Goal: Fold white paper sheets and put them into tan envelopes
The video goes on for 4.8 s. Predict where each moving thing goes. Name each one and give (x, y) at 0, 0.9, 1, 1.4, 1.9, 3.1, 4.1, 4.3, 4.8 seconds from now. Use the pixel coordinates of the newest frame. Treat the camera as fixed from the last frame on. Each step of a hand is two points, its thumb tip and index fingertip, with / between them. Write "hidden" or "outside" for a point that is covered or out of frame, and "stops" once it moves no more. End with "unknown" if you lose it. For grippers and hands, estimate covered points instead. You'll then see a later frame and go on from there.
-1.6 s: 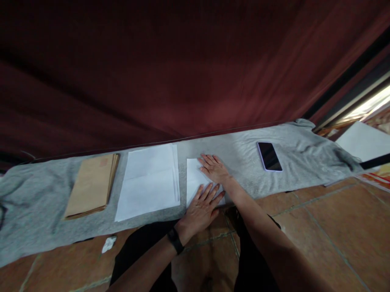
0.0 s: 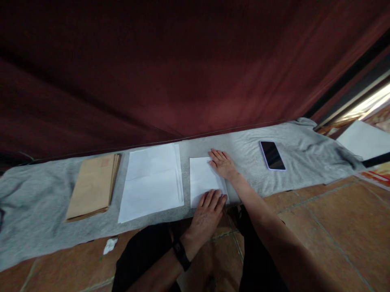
folded white paper sheet: (207, 181) (214, 166) (210, 173) stops
left hand: (222, 212)/(226, 198) (192, 164)/(190, 166) (194, 169)/(191, 170) (191, 170)/(187, 160) (215, 174)/(207, 162) (204, 176)/(201, 164) (201, 177)/(197, 165) (200, 178)/(195, 166) (203, 171)/(200, 160)
right hand: (211, 162)/(209, 153) (242, 144)/(234, 146) (239, 148)/(233, 149) (212, 170)/(207, 163) (208, 176)/(204, 165) (218, 164)/(217, 154) (220, 168)/(221, 157) (225, 167)/(225, 156) (208, 182)/(206, 169)

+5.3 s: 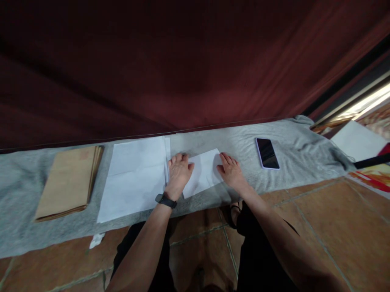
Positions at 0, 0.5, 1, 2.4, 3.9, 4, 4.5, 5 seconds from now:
left hand: (192, 164)/(188, 157) (188, 168)/(188, 171) unknown
right hand: (219, 167)/(219, 156) (225, 160)/(221, 160) (202, 170)/(198, 160) (212, 174)/(213, 160) (211, 186)/(208, 172) (214, 184)/(211, 169) (219, 184)/(216, 169) (214, 198)/(208, 181)

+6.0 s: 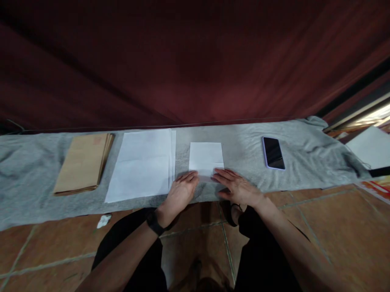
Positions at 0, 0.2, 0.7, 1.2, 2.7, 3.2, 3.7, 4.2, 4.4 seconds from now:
left hand: (196, 183)/(200, 180) (197, 182)/(199, 182) (190, 179)/(195, 178) (192, 180)/(195, 178) (190, 158)/(189, 161) (190, 157)/(189, 159) stops
right hand: (221, 193)/(213, 177) (222, 185)/(214, 177) (224, 177)/(216, 175) (224, 176)/(221, 178) (220, 156)/(222, 158) stops

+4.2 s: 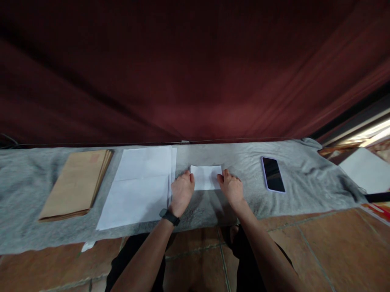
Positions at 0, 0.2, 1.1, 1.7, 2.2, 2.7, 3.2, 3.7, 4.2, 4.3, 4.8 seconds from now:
folded white paper sheet: (207, 178) (206, 178) (207, 178) (206, 178) (206, 178) (207, 178) (206, 177) (206, 178) (205, 178) (206, 177) (200, 161)
left hand: (190, 175)/(189, 177) (191, 175)/(189, 177) (191, 178)/(189, 173) (212, 182)/(209, 170) (206, 183)/(198, 170) (200, 184)/(195, 170) (198, 184)/(194, 171) (194, 186)/(191, 172) (199, 192)/(205, 183) (199, 192)/(205, 183) (195, 177)/(197, 178)
right hand: (220, 176)/(224, 176) (220, 176)/(224, 175) (203, 185)/(204, 173) (207, 187)/(204, 174) (216, 180)/(217, 168) (208, 184)/(208, 171) (210, 181)/(211, 168) (218, 180)/(221, 168) (214, 188)/(211, 176) (215, 185)/(211, 175) (228, 168)/(224, 164)

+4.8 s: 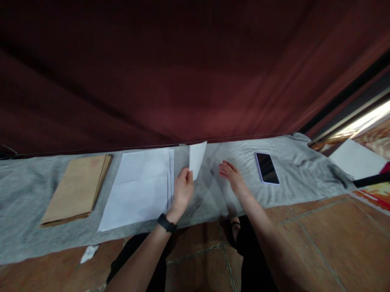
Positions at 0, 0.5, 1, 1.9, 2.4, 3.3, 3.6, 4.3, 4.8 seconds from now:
folded white paper sheet: (197, 159) (199, 170) (203, 182) stops
left hand: (193, 175)/(195, 175) (191, 174)/(190, 174) (188, 184)/(190, 178) (211, 187)/(204, 173) (203, 187)/(196, 173) (203, 194)/(203, 179) (199, 191)/(195, 177) (199, 193)/(198, 179) (210, 202)/(212, 188)
right hand: (224, 164)/(220, 162) (212, 176)/(213, 177) (220, 179)/(218, 174) (205, 190)/(202, 176) (213, 185)/(214, 172) (204, 192)/(202, 178) (210, 188)/(210, 175) (218, 177)/(216, 168) (216, 176)/(214, 174)

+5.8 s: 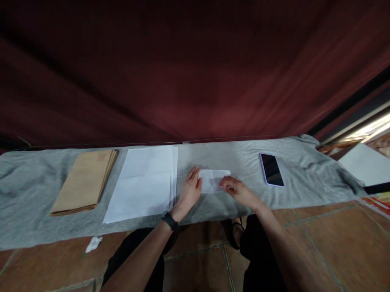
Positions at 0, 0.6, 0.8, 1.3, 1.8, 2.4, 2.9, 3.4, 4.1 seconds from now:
folded white paper sheet: (214, 181) (215, 181) (215, 181) (214, 183) (215, 182) (214, 183) (215, 183) (215, 183) (222, 174)
left hand: (200, 179)/(202, 170) (216, 186)/(216, 173) (212, 186)/(212, 173) (206, 186)/(201, 172) (205, 186)/(200, 172) (205, 186)/(200, 173) (203, 186)/(200, 173) (203, 185)/(200, 171) (211, 181)/(211, 180)
right hand: (230, 190)/(224, 193) (216, 185)/(214, 173) (216, 187)/(217, 174) (223, 186)/(227, 172) (228, 186)/(232, 173) (219, 190)/(223, 176) (216, 195)/(220, 177) (212, 197)/(215, 179) (228, 174)/(227, 173)

